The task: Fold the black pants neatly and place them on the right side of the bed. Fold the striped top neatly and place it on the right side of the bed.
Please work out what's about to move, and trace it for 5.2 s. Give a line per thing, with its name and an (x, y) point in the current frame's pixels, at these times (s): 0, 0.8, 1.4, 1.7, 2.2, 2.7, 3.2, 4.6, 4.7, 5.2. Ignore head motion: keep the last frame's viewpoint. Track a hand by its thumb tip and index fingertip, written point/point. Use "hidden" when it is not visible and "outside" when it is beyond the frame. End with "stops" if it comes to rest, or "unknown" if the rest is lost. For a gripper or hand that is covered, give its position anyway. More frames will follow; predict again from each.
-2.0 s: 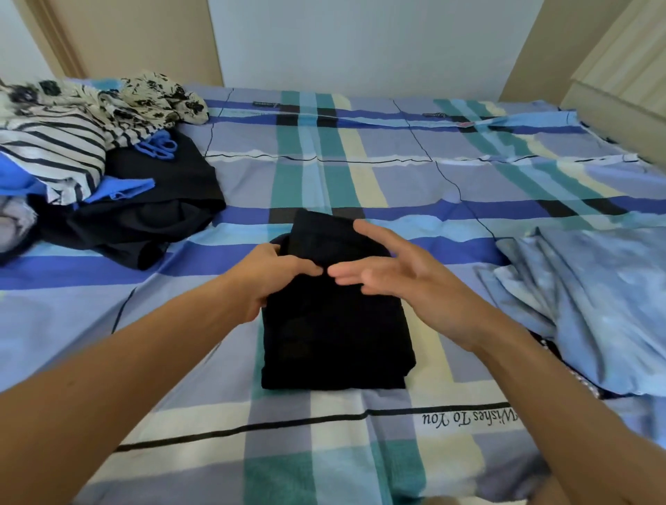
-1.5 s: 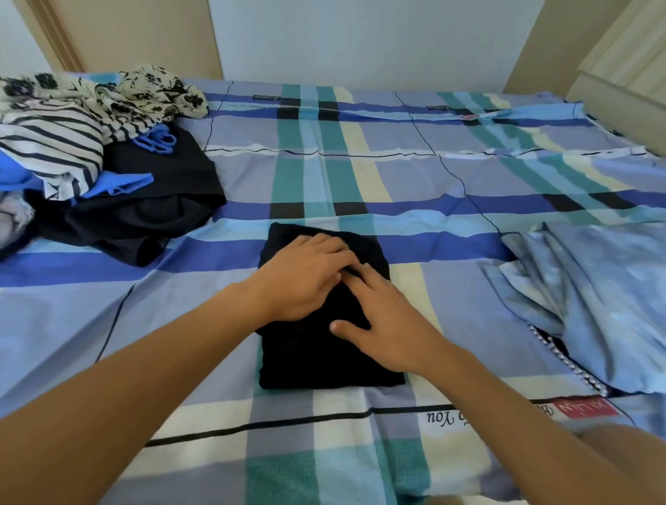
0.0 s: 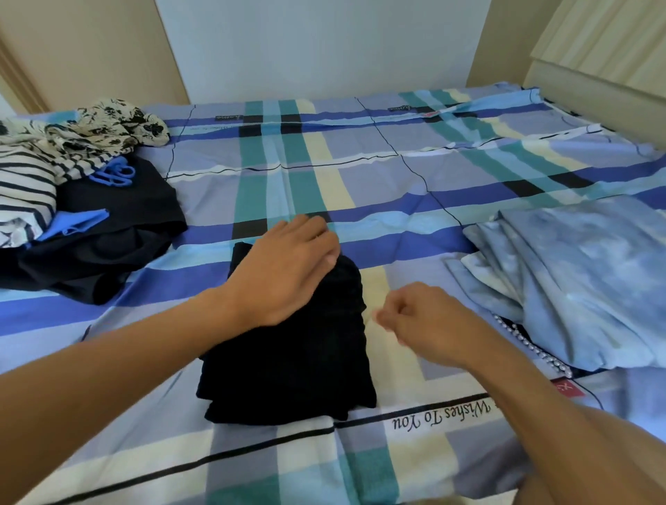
black pants: (291, 338) (280, 337) outside outside (629, 273) (644, 267) (529, 238) stops
black and white striped top: (26, 187) (26, 187) (26, 187) (26, 187) (26, 187) (26, 187) (26, 187) outside (15, 165) (96, 224)
left hand: (335, 254)/(331, 256) (263, 318)/(229, 277) (606, 179)/(536, 110) (581, 260)/(579, 179) (619, 319)/(579, 225) (545, 264)/(513, 205) (230, 275)/(214, 235) (86, 187)/(92, 189) (120, 178)/(136, 174) (264, 264)/(271, 238)
right hand: (369, 313)/(390, 332) (313, 332)/(317, 283) outside outside/(641, 235) (604, 274)/(605, 228) (588, 230)/(607, 183) (313, 248)/(316, 202) (242, 310)/(237, 252) (235, 311)/(234, 244) (277, 286)/(252, 264)

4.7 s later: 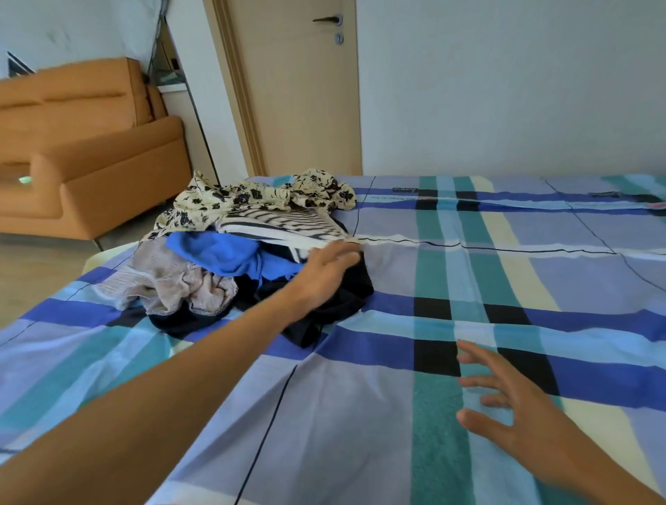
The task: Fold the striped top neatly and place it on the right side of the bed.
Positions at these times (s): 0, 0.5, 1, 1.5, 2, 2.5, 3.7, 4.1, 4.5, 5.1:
black and white striped top: (289, 229) (352, 295) (475, 372) (468, 398) (538, 380) (444, 388) (410, 384) (420, 392) (444, 386) (444, 354)
left hand: (361, 252)/(366, 248) (542, 397)/(540, 362) (422, 335)/(427, 335) (521, 374)/(503, 386) (469, 336)/(469, 342) (343, 306)/(338, 281) (308, 260)/(317, 280) (334, 375)/(361, 338) (335, 312)/(319, 332) (336, 262)/(304, 271)
right hand: (451, 415)/(454, 338) (496, 399)/(480, 369) outside/(625, 313) (523, 438)/(510, 415) (640, 358)/(648, 326) (606, 485)/(566, 393) (547, 458)/(598, 490) (510, 427)/(533, 363) (623, 382)/(620, 369) outside/(660, 347)

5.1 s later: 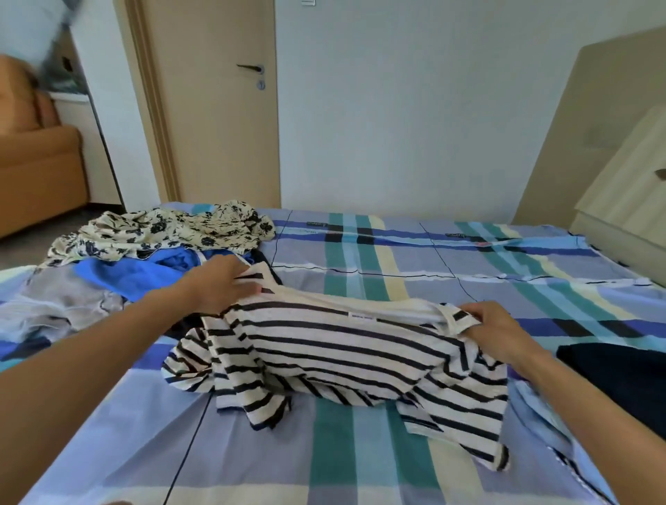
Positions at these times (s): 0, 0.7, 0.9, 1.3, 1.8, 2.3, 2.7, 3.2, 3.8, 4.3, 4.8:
black and white striped top: (338, 349) (352, 217) (341, 223) (326, 109) outside (399, 184) (375, 374) (346, 352) (343, 353) (353, 356) (350, 355)
left hand: (260, 283)/(234, 291) (282, 68)/(285, 84) (275, 67)/(268, 83) outside unknown
right hand: (451, 329)/(447, 328) (497, 100)/(485, 105) (476, 107)/(469, 117) outside unknown

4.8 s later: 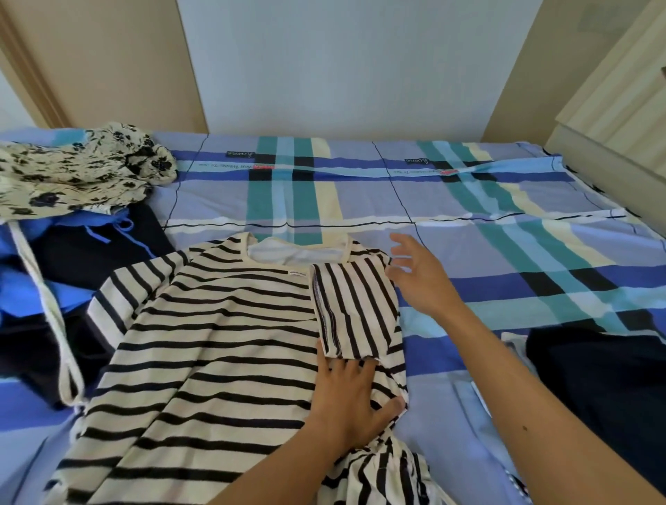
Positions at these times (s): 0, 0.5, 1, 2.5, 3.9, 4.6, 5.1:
black and white striped top: (255, 375) (263, 387) (256, 383) (259, 380) (279, 337) (259, 358) (254, 340)
left hand: (404, 396)/(372, 363) (326, 347)/(324, 329) (112, 288)/(105, 298) (211, 263)/(210, 257) (237, 276)/(226, 242) (119, 438)/(121, 418) (3, 422)/(7, 393)
right hand: (388, 265)/(391, 231) (374, 318)/(380, 294) (211, 322)/(225, 281) (266, 298)/(281, 273) (322, 298)/(338, 260) (354, 435)/(354, 413) (462, 382)/(443, 358)

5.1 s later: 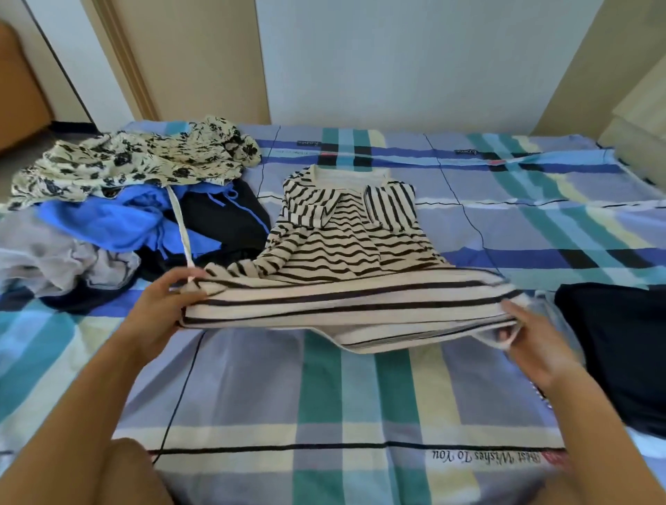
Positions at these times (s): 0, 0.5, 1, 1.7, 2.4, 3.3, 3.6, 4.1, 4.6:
black and white striped top: (349, 266) (343, 284) (336, 322) (334, 312) (339, 278) (346, 343) (345, 346) (346, 345) (342, 349)
left hand: (206, 296)/(211, 277) (219, 336)/(227, 325) (162, 396)/(182, 372) (302, 261)/(297, 253) (314, 201)/(303, 180) (243, 305)/(259, 299) (256, 355)/(246, 349) (275, 273)/(266, 261) (286, 236)/(281, 240)
right hand: (499, 295)/(484, 293) (467, 339)/(468, 336) (508, 415)/(486, 400) (402, 260)/(414, 237) (390, 211)/(401, 195) (439, 331)/(425, 308) (436, 342)/(460, 352) (427, 282)/(441, 278) (443, 268)/(444, 274)

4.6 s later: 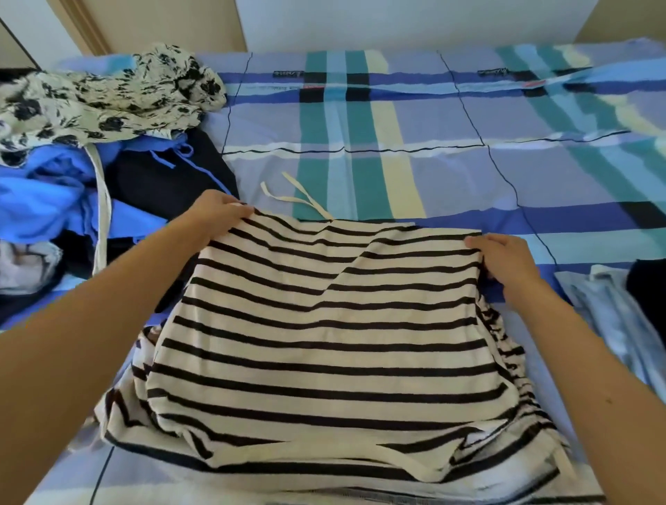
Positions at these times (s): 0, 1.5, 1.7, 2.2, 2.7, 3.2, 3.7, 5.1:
black and white striped top: (333, 349) (344, 394) (329, 398) (323, 386) (321, 396) (255, 463) (266, 420) (308, 440)
left hand: (251, 206)/(248, 211) (214, 316)/(214, 288) (205, 319)/(207, 313) (168, 302)/(165, 305) (369, 484)/(377, 388) (377, 366)/(385, 342) (259, 335)/(269, 330) (244, 393)/(218, 358)
right hand: (465, 239)/(466, 248) (447, 328)/(454, 313) (457, 316)/(457, 317) (470, 324)/(479, 310) (480, 396)/(480, 331) (379, 375)/(371, 299) (397, 335)/(389, 319) (366, 406)/(351, 333)

